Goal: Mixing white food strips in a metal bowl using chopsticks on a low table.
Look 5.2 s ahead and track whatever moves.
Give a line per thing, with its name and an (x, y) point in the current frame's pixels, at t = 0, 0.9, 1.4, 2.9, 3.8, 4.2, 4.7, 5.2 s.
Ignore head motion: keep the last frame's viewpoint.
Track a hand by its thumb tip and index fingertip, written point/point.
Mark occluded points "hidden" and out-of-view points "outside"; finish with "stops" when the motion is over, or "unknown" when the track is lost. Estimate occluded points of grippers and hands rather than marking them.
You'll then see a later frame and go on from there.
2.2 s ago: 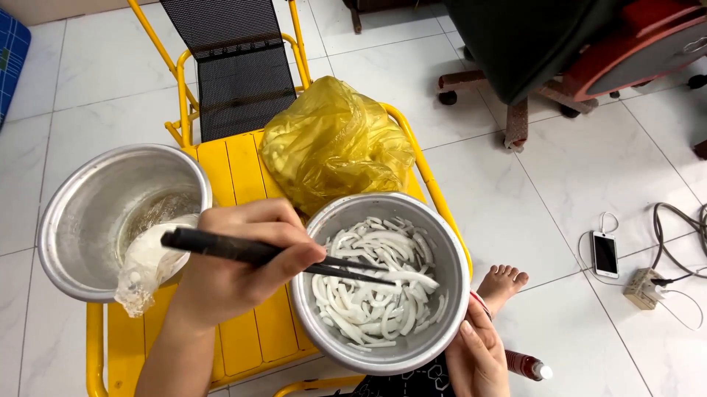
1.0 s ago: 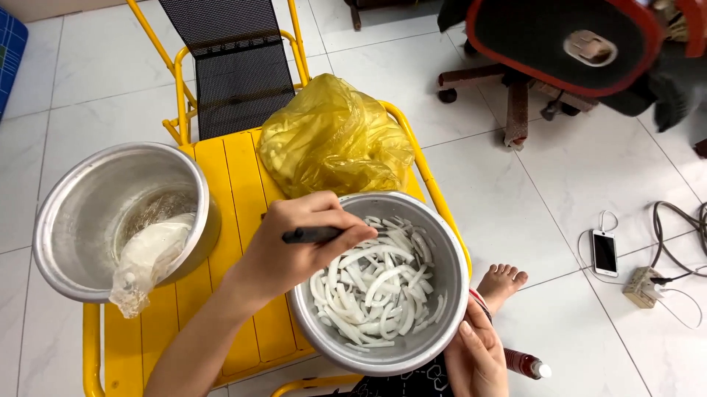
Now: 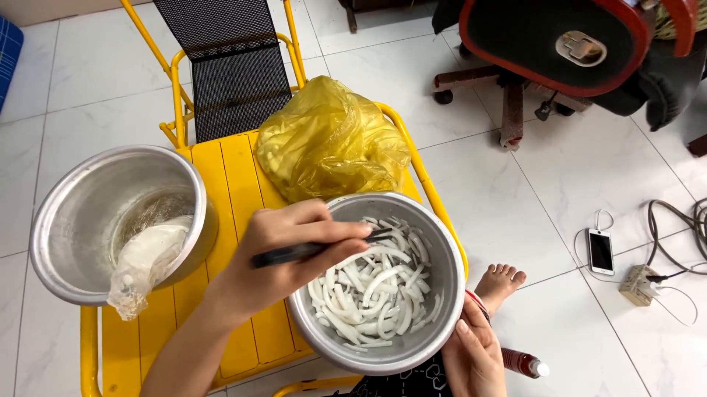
pair of black chopsticks: (320, 247) (331, 244) (332, 234) (336, 247) (354, 257) (301, 289) (345, 282) (314, 283)
left hand: (358, 252)/(367, 230) (364, 245)/(380, 223) (368, 240)/(378, 218) (372, 249)/(382, 231) (391, 262)/(398, 245) (343, 300)/(354, 280) (386, 296)/(401, 283) (354, 288)/(343, 295)

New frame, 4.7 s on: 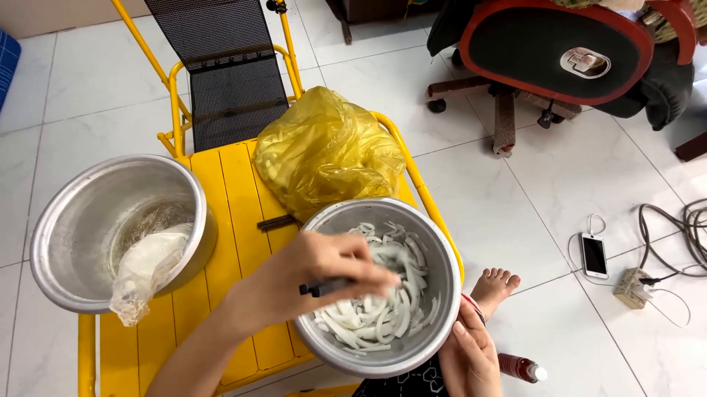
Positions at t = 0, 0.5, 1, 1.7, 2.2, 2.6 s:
pair of black chopsticks: (342, 282) (313, 283) (364, 302) (310, 247) (343, 375) (378, 325)
left hand: (382, 295)/(397, 283) (351, 287)/(341, 295) (405, 317)/(419, 304) (339, 244)/(337, 247) (379, 365)/(360, 360) (415, 330)/(411, 332)

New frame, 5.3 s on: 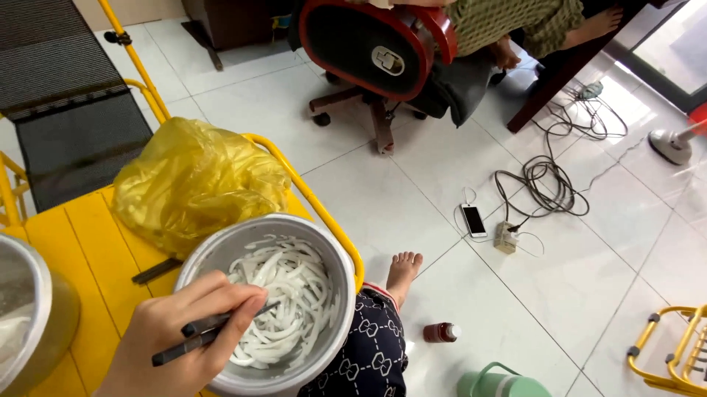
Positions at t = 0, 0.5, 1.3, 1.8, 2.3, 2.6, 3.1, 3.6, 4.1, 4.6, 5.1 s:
pair of black chopsticks: (219, 329) (214, 330) (147, 379) (189, 354) (178, 317) (191, 308) (222, 290) (171, 320) (186, 290) (186, 289) (202, 285)
white food strips: (278, 302) (273, 302) (239, 297) (249, 295) (252, 301) (249, 303) stops
left hand: (256, 302)/(263, 304) (256, 304)/(259, 310) (190, 378)/(223, 384) (226, 366)/(244, 356) (215, 318)/(227, 314) (221, 307)/(232, 301) (247, 293)/(256, 292) (204, 316)/(217, 314) (212, 286)/(225, 284) (212, 286)/(227, 283) (226, 284)/(240, 282)

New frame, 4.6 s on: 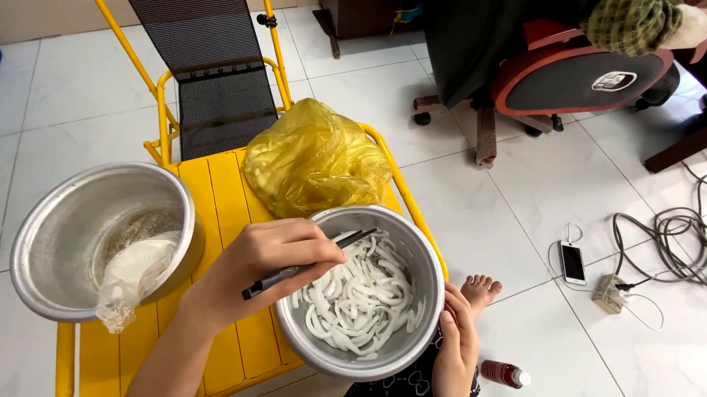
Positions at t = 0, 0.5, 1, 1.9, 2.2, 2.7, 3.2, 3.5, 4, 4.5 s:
pair of black chopsticks: (312, 262) (323, 262) (327, 259) (333, 271) (324, 274) (346, 277) (347, 289) (344, 291) (321, 279) (330, 287)
left hand: (333, 266)/(345, 267) (344, 267)/(354, 269) (346, 265)/(357, 268) (354, 277)/(364, 278) (345, 280)/(357, 282) (364, 284)/(374, 286) (366, 293)/(376, 297) (367, 294)/(376, 297) (346, 263)/(358, 265) (358, 272)/(370, 277)

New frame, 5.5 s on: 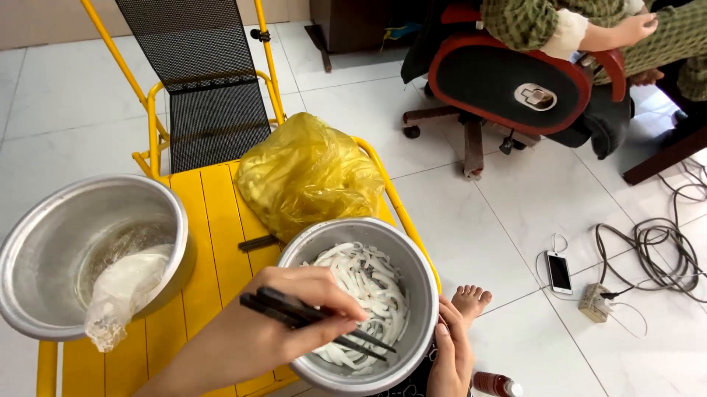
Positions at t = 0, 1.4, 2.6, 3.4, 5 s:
pair of black chopsticks: (318, 325) (314, 321) (346, 323) (338, 291) (354, 382)
white food strips: (355, 305) (360, 312) (362, 317) (360, 315) (361, 306)
left hand: (358, 327)/(366, 324) (336, 318)/(342, 329) (381, 341)/(379, 331) (365, 307)/(363, 305) (393, 390)/(399, 393)

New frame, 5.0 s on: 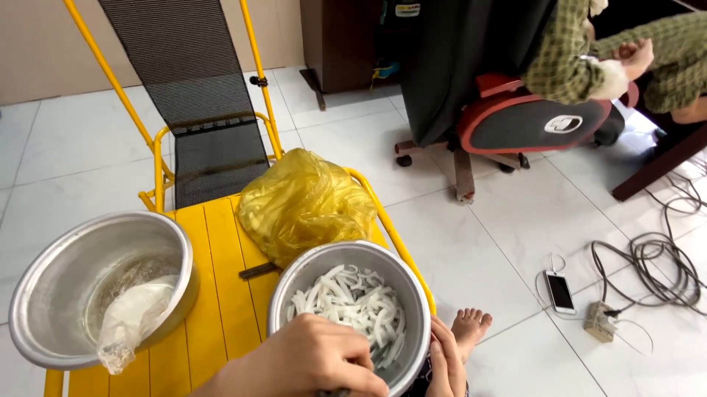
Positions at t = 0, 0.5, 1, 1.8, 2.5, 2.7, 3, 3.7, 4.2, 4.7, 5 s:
pair of black chopsticks: (345, 386) (312, 348) (287, 333) (304, 299) (309, 337) (319, 336) (340, 330) (280, 308) (273, 323) (271, 303) (285, 333)
white food strips: (349, 315) (351, 323) (345, 321) (345, 321) (351, 320) (350, 320) (353, 319) (349, 328) (348, 333) (349, 335) (357, 333)
left hand: (380, 391)/(387, 394) (327, 320)/(352, 323) (315, 334)/(330, 333) (335, 303)/(333, 301) (340, 340)/(347, 340) (359, 342)/(362, 348) (381, 321)/(391, 317) (305, 292)/(315, 293) (307, 316)/(317, 320) (299, 296)/(314, 293) (314, 330)/(330, 332)
right hand: (435, 341)/(423, 319) (459, 325)/(464, 324) (455, 350)/(433, 322) (451, 350)/(427, 323) (448, 347)/(429, 324) (447, 348)/(428, 324) (443, 354)/(430, 326) (458, 352)/(429, 324) (473, 342)/(425, 319) (466, 343)/(428, 317) (465, 346)/(438, 313)

